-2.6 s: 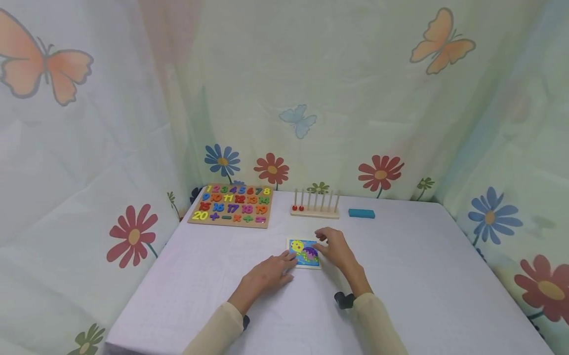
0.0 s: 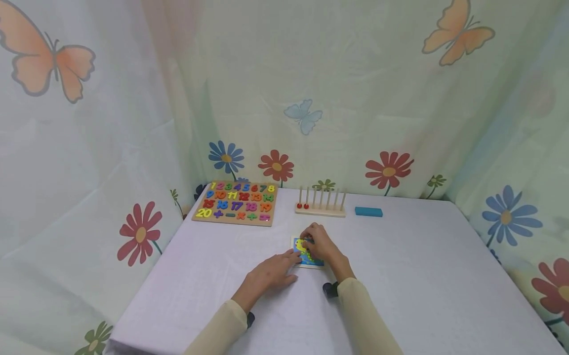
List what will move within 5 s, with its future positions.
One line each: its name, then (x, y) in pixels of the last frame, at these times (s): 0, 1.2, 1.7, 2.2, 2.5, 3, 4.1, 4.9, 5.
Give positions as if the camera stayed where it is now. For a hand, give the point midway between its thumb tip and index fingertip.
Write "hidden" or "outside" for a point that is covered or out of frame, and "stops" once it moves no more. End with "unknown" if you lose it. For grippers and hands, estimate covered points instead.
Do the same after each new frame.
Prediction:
blue and yellow corner jigsaw piece: (299, 243) (299, 242) (299, 243) (299, 242) (301, 242) (312, 239) (337, 246) stops
right hand: (314, 242) (315, 241) (315, 241) (315, 240) (316, 240) (329, 238) (351, 243) stops

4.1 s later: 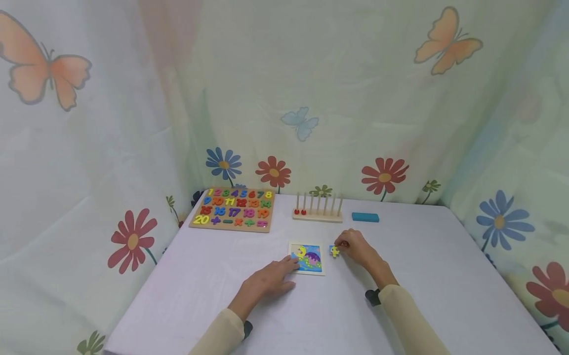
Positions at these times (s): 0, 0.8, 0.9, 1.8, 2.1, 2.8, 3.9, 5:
right hand: (349, 247) (350, 247) (350, 246) (349, 243) (333, 236) (319, 245) stops

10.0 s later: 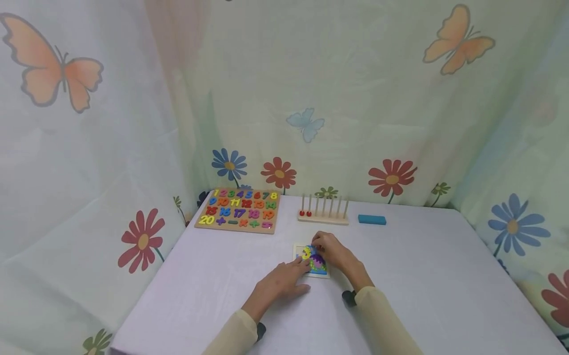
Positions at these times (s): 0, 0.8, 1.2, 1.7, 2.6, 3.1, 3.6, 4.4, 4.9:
blue jigsaw piece with yellow tab: (312, 249) (312, 249) (312, 249) (313, 251) (317, 249) (334, 244) (351, 247) (357, 253) (357, 254)
right hand: (325, 250) (326, 250) (326, 249) (328, 251) (333, 250) (349, 245) (367, 249) (373, 253) (373, 254)

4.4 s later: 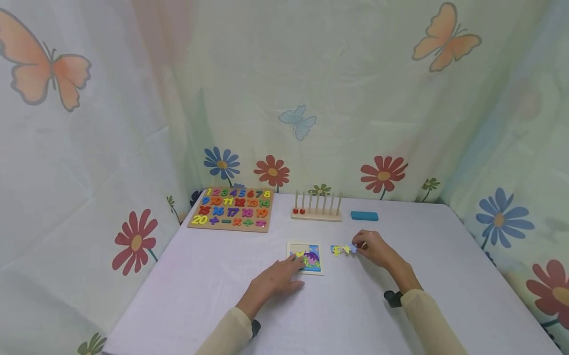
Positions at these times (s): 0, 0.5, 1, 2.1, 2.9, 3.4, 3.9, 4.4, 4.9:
right hand: (365, 249) (366, 250) (366, 250) (366, 251) (362, 250) (361, 250) (359, 251) (360, 251) (350, 243)

